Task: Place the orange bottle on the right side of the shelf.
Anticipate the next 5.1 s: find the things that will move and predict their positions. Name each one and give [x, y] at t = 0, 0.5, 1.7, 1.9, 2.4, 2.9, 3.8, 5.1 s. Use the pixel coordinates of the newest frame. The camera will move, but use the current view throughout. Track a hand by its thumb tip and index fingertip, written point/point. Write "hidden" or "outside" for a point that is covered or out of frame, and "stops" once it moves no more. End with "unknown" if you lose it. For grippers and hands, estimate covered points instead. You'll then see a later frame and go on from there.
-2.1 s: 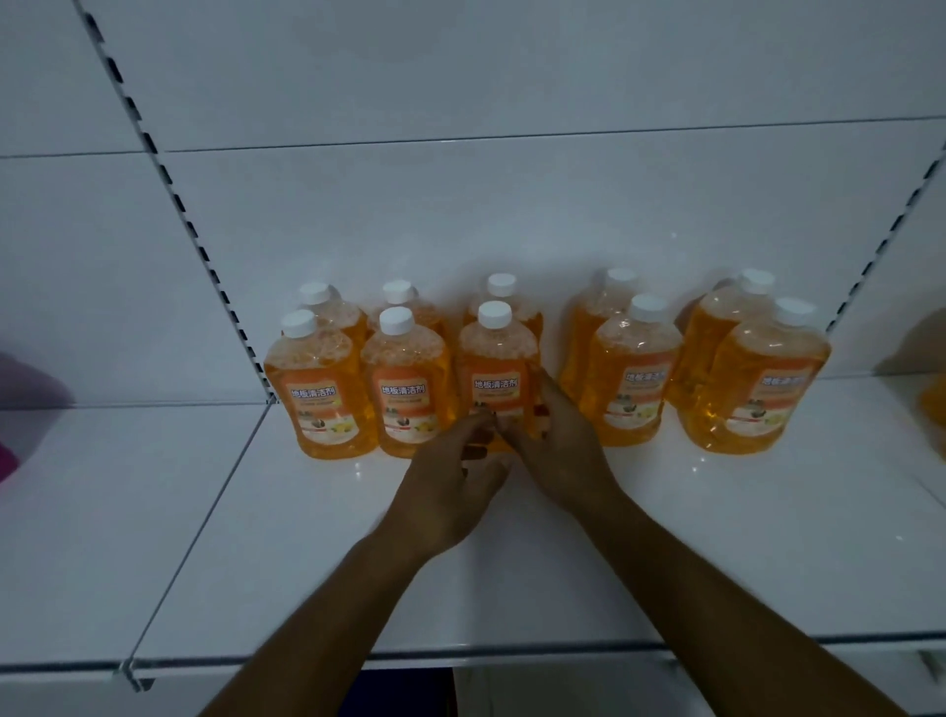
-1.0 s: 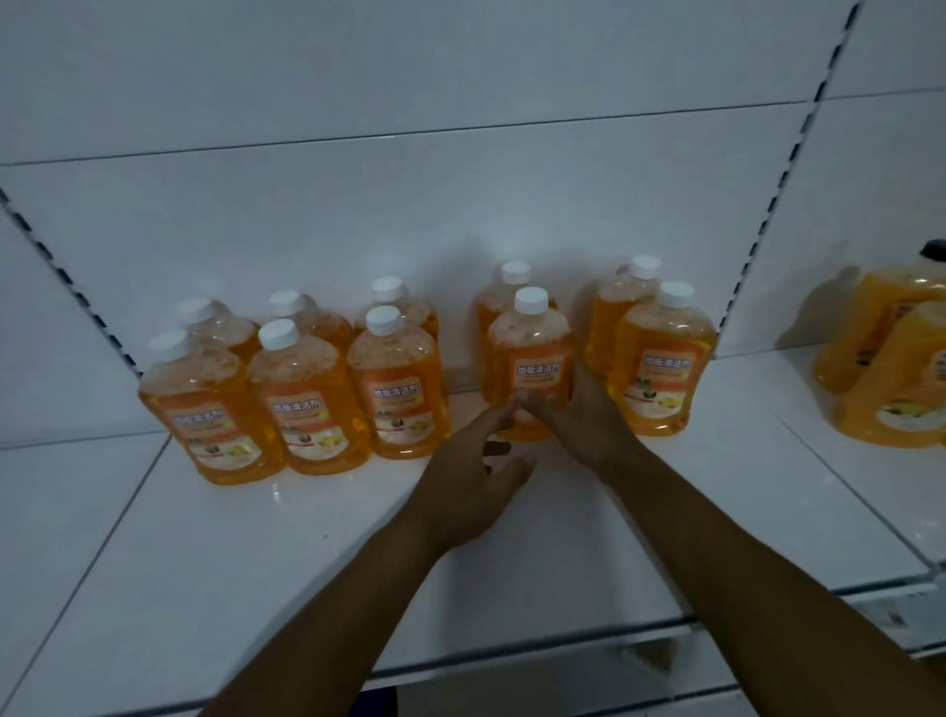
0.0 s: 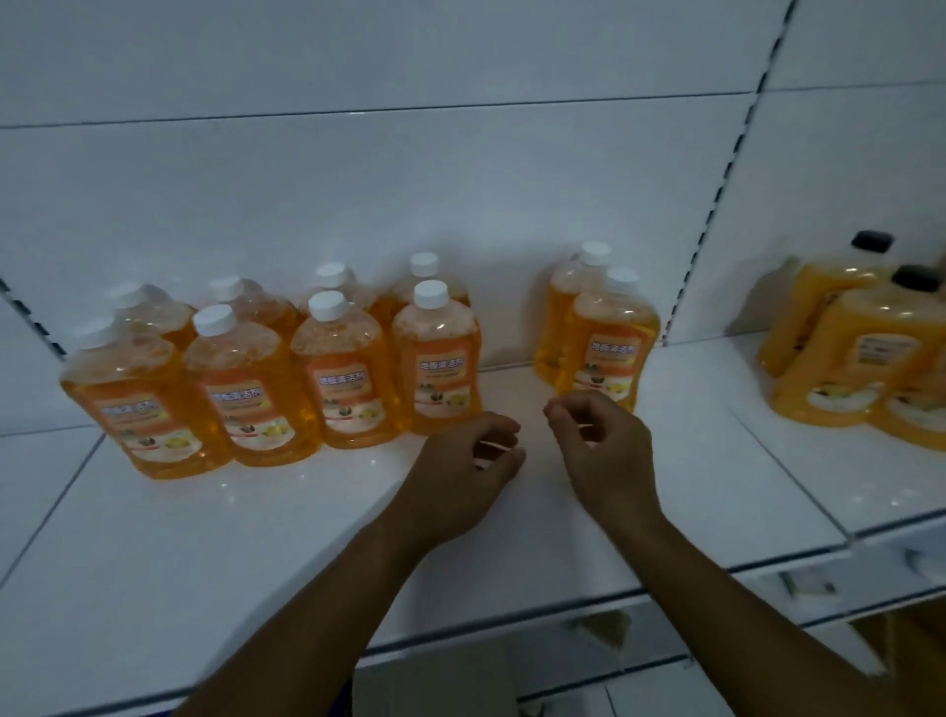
white-capped orange bottle: [608, 347] [607, 345] [522, 352] stops
white-capped orange bottle: [569, 308] [571, 297] [534, 306] stops
black-capped orange bottle: [857, 352] [857, 352] [857, 352] [857, 352] [857, 352] [846, 355] [744, 300] [763, 249]
black-capped orange bottle: [817, 303] [817, 303] [817, 303] [817, 303] [817, 303] [817, 303] [817, 303] [794, 310]
left hand: [518, 445]/[523, 421] [598, 409]/[599, 378] [573, 437]/[563, 404] [652, 446]/[648, 413] [836, 410]/[795, 366] [859, 383]/[827, 342] [748, 320]/[718, 302] [797, 331]/[752, 307]
right hand: [551, 408]/[547, 404] [611, 352]/[633, 315] [577, 372]/[606, 325] [668, 390]/[678, 364] [886, 377]/[877, 361] [917, 275]/[892, 264] [793, 235]/[754, 220] [805, 254]/[785, 241]

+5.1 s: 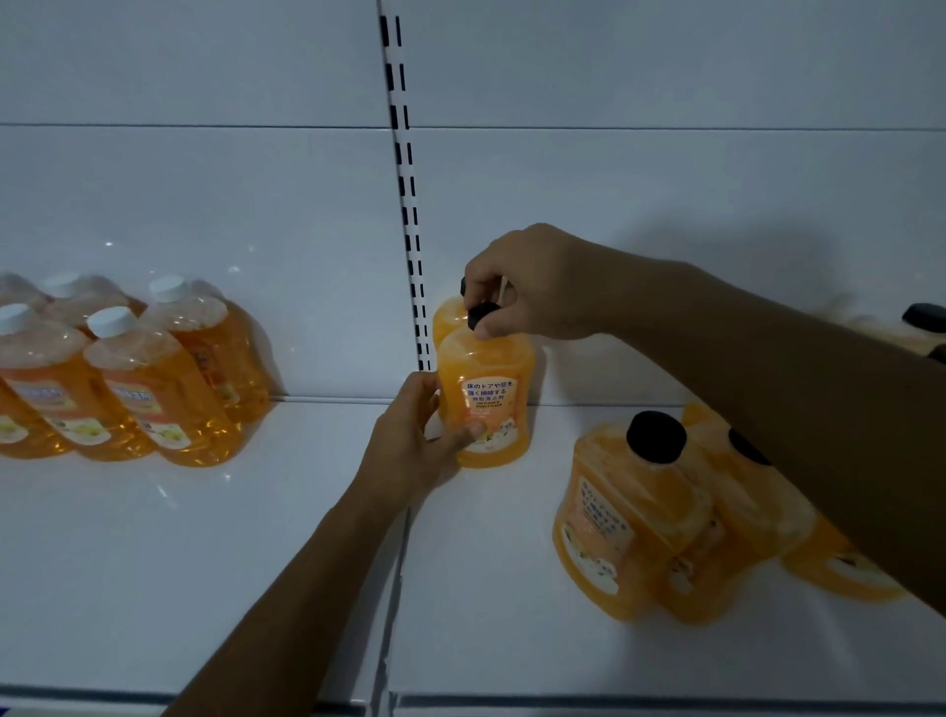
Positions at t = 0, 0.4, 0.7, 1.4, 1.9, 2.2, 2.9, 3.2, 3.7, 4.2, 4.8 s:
black-capped orange bottle: [486, 392] [513, 391] stops
black-capped orange bottle: [624, 517] [624, 517] [624, 517] [609, 429] [607, 377] [588, 361] [585, 317] stops
black-capped orange bottle: [732, 525] [732, 525] [732, 525] [732, 525] [732, 525] [732, 525] [703, 507] [626, 433] [621, 397] [633, 396] [633, 396]
black-capped orange bottle: [765, 421] [765, 421] [765, 421] [765, 421] [765, 421] [765, 421] [765, 421] [768, 487] [760, 470] [757, 470] [727, 406]
left hand: [483, 418]/[460, 379] [496, 423]/[453, 373] [549, 487]/[544, 444] [609, 478]/[565, 424] [606, 451]/[614, 421] [599, 439]/[601, 386] [680, 558]/[648, 493] [638, 485]/[579, 444] [620, 444]/[596, 457] [801, 525]/[722, 423] [739, 464]/[684, 429]
right hand: [468, 328]/[466, 308] [519, 327]/[562, 330] [646, 452]/[657, 422] [609, 370]/[607, 349] [606, 330]/[605, 301] [579, 309]/[577, 284] [652, 374]/[661, 369] [718, 419]/[709, 412] [624, 343]/[621, 317] [710, 375]/[711, 349] [737, 350]/[726, 329]

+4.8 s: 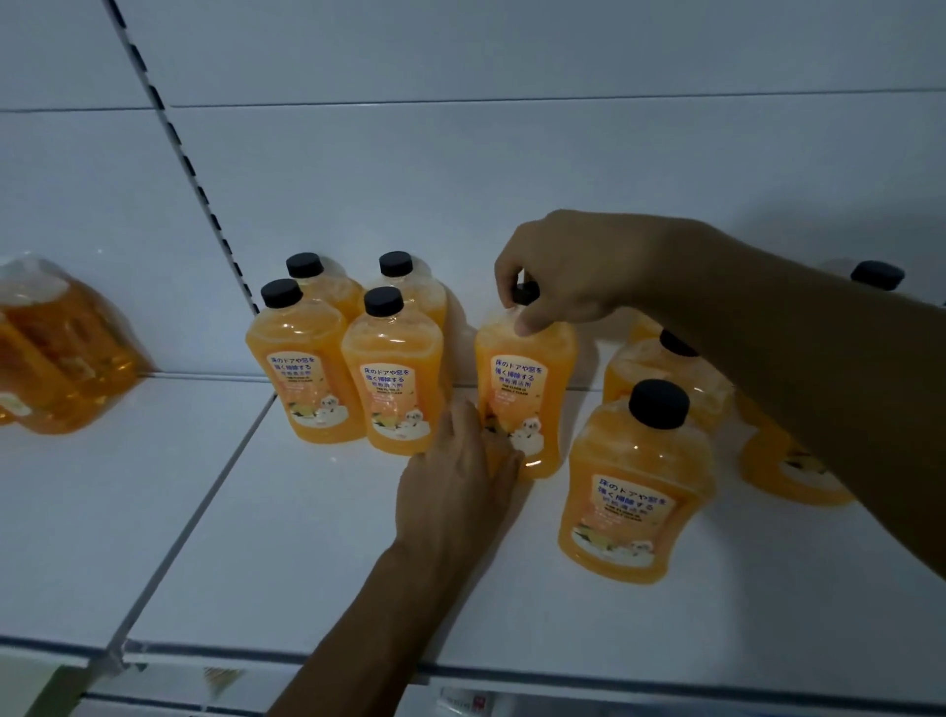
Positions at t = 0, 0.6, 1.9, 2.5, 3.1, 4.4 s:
black-capped orange bottle: [525, 384] [496, 367] [489, 342] [479, 301] stops
black-capped orange bottle: [636, 485] [636, 485] [636, 485] [607, 465] [494, 388] [489, 376]
black-capped orange bottle: [665, 377] [665, 377] [665, 377] [665, 377] [665, 377] [605, 394]
left hand: [523, 442]/[480, 407] [502, 416]/[486, 404] [491, 392]/[489, 384] [592, 496]/[580, 429] [498, 419]/[467, 381] [634, 444]/[603, 463]
right hand: [503, 327]/[506, 305] [460, 304]/[486, 290] [461, 275]/[493, 269] [483, 263]/[474, 230] [485, 323]/[463, 304] [608, 334]/[591, 317]

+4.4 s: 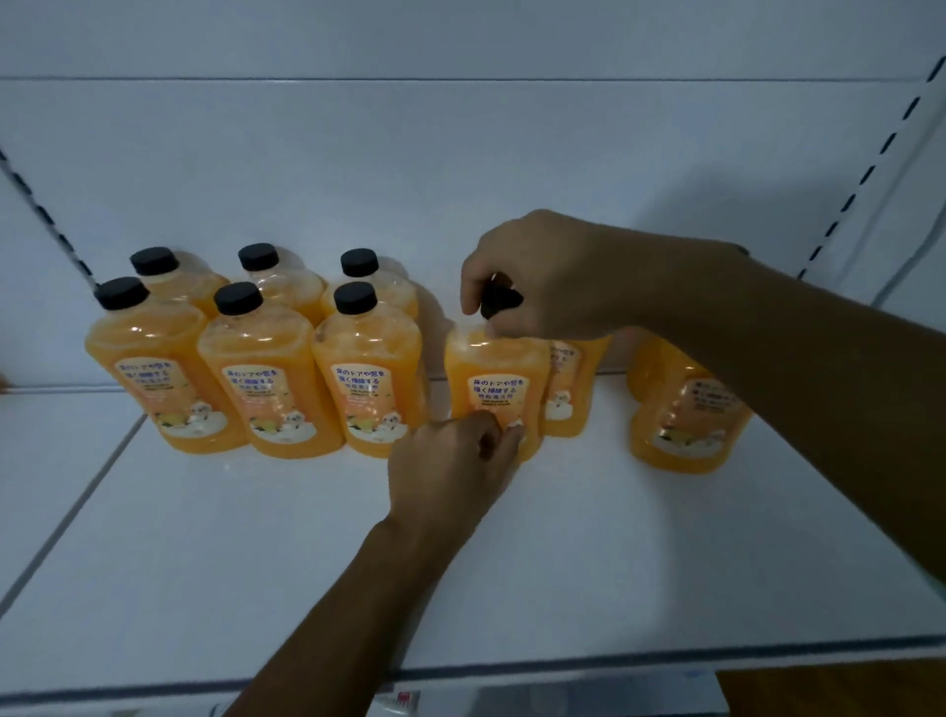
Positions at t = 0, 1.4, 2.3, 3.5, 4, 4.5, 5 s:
black-capped orange bottle: [498, 381] [465, 278] stops
black-capped orange bottle: [571, 381] [561, 355] [474, 361] stops
black-capped orange bottle: [650, 367] [650, 367] [650, 367] [712, 314] [695, 314] [597, 322] [552, 294]
left hand: [519, 430]/[491, 451] [571, 388]/[549, 345] [476, 413]/[455, 416] [659, 403]/[665, 397] [653, 365]/[633, 350] [588, 370]/[574, 350] [634, 399]/[604, 370]
right hand: [476, 323]/[462, 306] [542, 285]/[557, 252] [471, 300]/[449, 278] [722, 281]/[713, 249] [708, 280]/[704, 249] [593, 272]/[589, 245] [584, 272]/[584, 246]

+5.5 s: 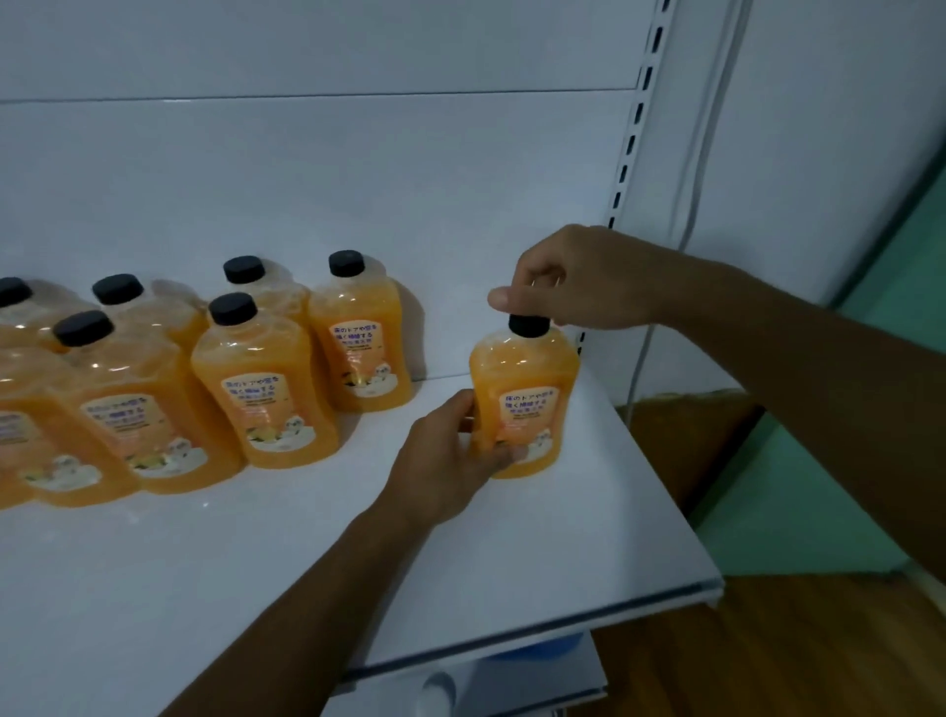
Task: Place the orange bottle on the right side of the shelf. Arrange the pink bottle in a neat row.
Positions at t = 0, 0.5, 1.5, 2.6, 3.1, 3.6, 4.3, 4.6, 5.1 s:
black-capped orange bottle: [523, 396] [394, 369] [373, 362] [329, 373] [329, 373] [329, 373] hidden hidden hidden
left hand: [526, 440]/[506, 393] [390, 436]/[363, 420] [310, 443]/[303, 433] [123, 475]/[135, 473] [76, 460]/[79, 464] [56, 484]/[64, 472] outside outside unknown
right hand: [487, 292]/[513, 308] [367, 328]/[367, 306] [339, 390]/[367, 331] [166, 451]/[186, 457] [169, 446]/[185, 455] [129, 457]/[143, 477] outside unknown

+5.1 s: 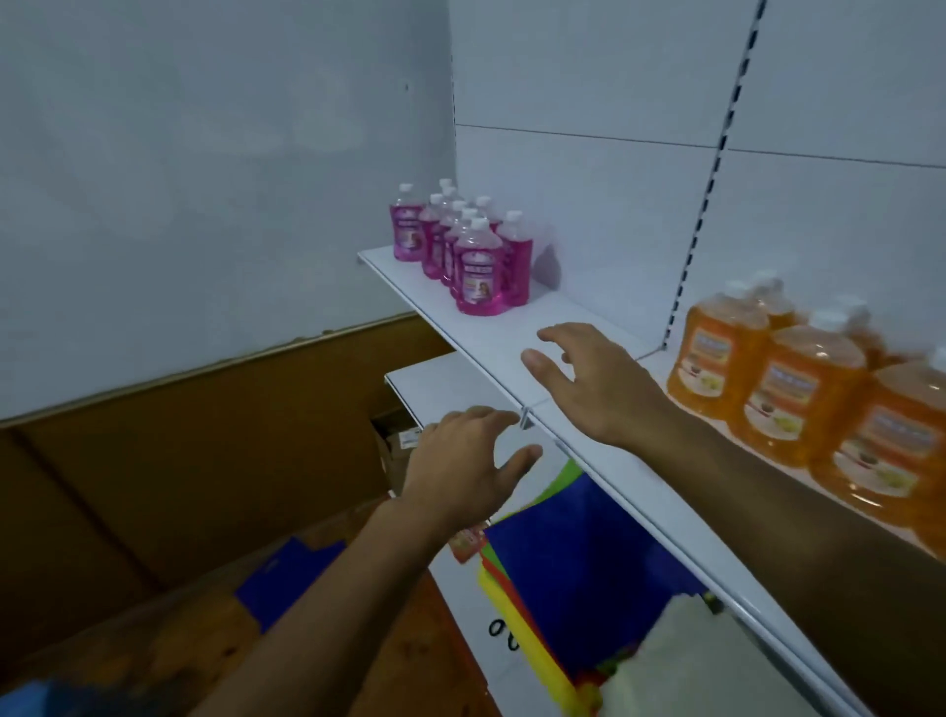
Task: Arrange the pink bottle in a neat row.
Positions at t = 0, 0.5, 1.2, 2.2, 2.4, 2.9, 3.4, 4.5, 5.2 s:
pink bottle: [479, 269] [479, 269] [473, 262] [515, 266] [535, 269] [554, 265] [567, 264] [480, 204] [480, 204]
pink bottle: [514, 260] [514, 260] [514, 260] [599, 282] [626, 290] [643, 287] [659, 273] [659, 273] hidden
pink bottle: [460, 254] [460, 254] [460, 254] [460, 254] [460, 254] [460, 254] [460, 254] [498, 257] [557, 252]
left hand: [542, 441]/[521, 413] [461, 317]/[459, 308] [469, 289]/[465, 279] [514, 302]/[521, 290] [534, 303]/[544, 291] [555, 304]/[566, 296] [572, 307]/[584, 297] [487, 289]/[491, 275] [542, 309]/[560, 281]
right hand: [526, 349]/[536, 327] [457, 274]/[474, 272] [524, 276]/[539, 269] [575, 289]/[599, 284] [601, 293]/[626, 289] [618, 299]/[632, 304] [587, 320]/[591, 332] [498, 238]/[521, 212] [582, 243]/[587, 218]

